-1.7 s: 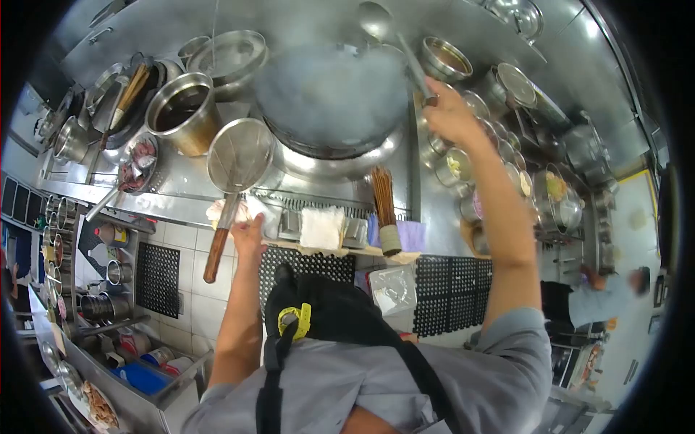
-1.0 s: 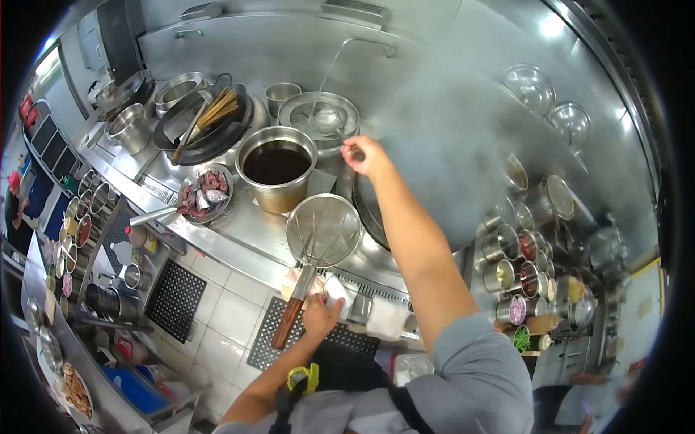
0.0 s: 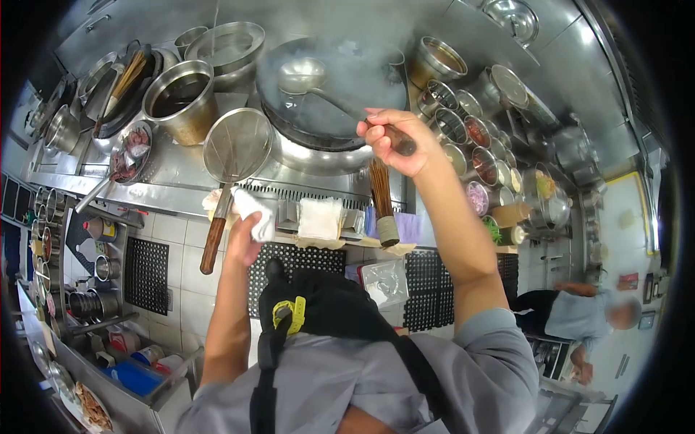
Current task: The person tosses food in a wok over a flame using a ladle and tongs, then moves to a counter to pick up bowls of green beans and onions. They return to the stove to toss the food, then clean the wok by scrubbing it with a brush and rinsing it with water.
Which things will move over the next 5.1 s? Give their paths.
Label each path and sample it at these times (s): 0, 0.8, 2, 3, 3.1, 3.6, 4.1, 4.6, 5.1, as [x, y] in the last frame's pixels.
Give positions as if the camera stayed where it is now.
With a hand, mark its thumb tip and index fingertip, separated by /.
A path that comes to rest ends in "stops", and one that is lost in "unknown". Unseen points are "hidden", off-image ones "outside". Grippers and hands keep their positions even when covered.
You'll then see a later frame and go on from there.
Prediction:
long steel ladle: [342, 105] [428, 109] [408, 162] stops
folded white cloth: [254, 213] [229, 217] [245, 165] [292, 126] [292, 125] [291, 127] [295, 128] [295, 127] [298, 133]
bamboo wok brush: [382, 202] [382, 202] [411, 147] [322, 48] [299, 69] [311, 51] [293, 56] [298, 69] [314, 46]
left hand: [257, 213]/[263, 207] [216, 219]/[229, 191] [232, 146]/[255, 150] [310, 126]/[312, 127] [311, 125]/[312, 127] [308, 123]/[310, 127] [311, 127]/[315, 132] [314, 127]/[318, 135] [315, 132]/[321, 139]
right hand: [374, 118]/[374, 114] [426, 204]/[439, 172] [434, 191]/[437, 165] [330, 59]/[331, 58] [307, 84]/[310, 73] [311, 63]/[319, 58] [307, 55]/[313, 49] [305, 77]/[313, 69] [312, 53]/[319, 52]

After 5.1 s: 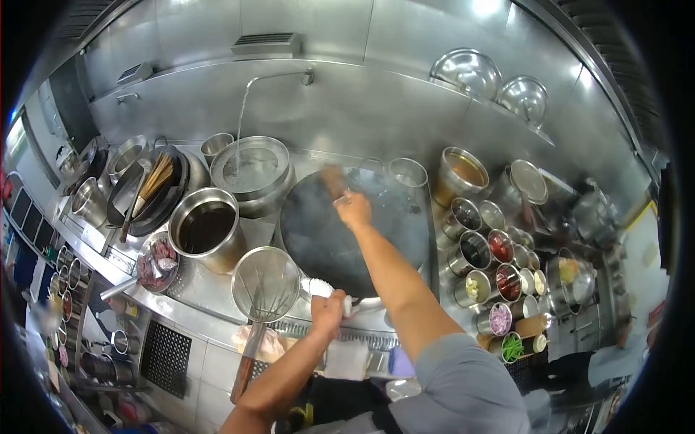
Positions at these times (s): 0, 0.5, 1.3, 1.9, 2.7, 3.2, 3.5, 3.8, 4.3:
folded white cloth: [325, 291] [327, 291] [329, 290] [329, 289] [336, 294] stops
bamboo wok brush: [338, 186] [342, 192] [343, 184] [411, 221] [328, 189] [401, 237] [386, 166] [385, 160] [311, 222]
large black wok: [354, 230] [351, 231] [339, 230] [336, 235] [344, 231] [343, 231] [349, 226] [355, 225] [356, 227]
right hand: [336, 200]/[343, 195] [346, 220]/[353, 211] [337, 212]/[342, 204] [417, 227]/[419, 225] [327, 213]/[338, 200] [414, 254]/[415, 248] [380, 194]/[389, 184] [376, 180]/[380, 176] [324, 248]/[326, 230]

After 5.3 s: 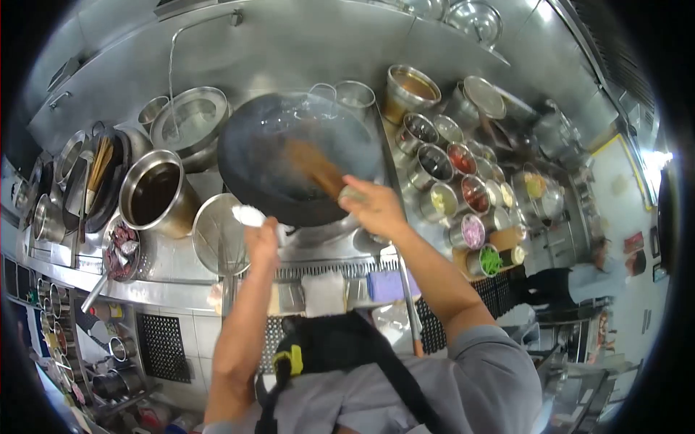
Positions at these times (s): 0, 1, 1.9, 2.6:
folded white cloth: [253, 218] [216, 202] [221, 228] [273, 269]
bamboo wok brush: [320, 170] [391, 191] [390, 209] [375, 258]
large black wok: [300, 158] [292, 168] [290, 188] [308, 167]
left hand: [275, 222]/[273, 215] [234, 222]/[220, 199] [243, 243]/[239, 226] [272, 271]/[282, 257]
right hand: [344, 201]/[349, 178] [398, 211]/[405, 199] [410, 228]/[405, 220] [386, 282]/[395, 272]

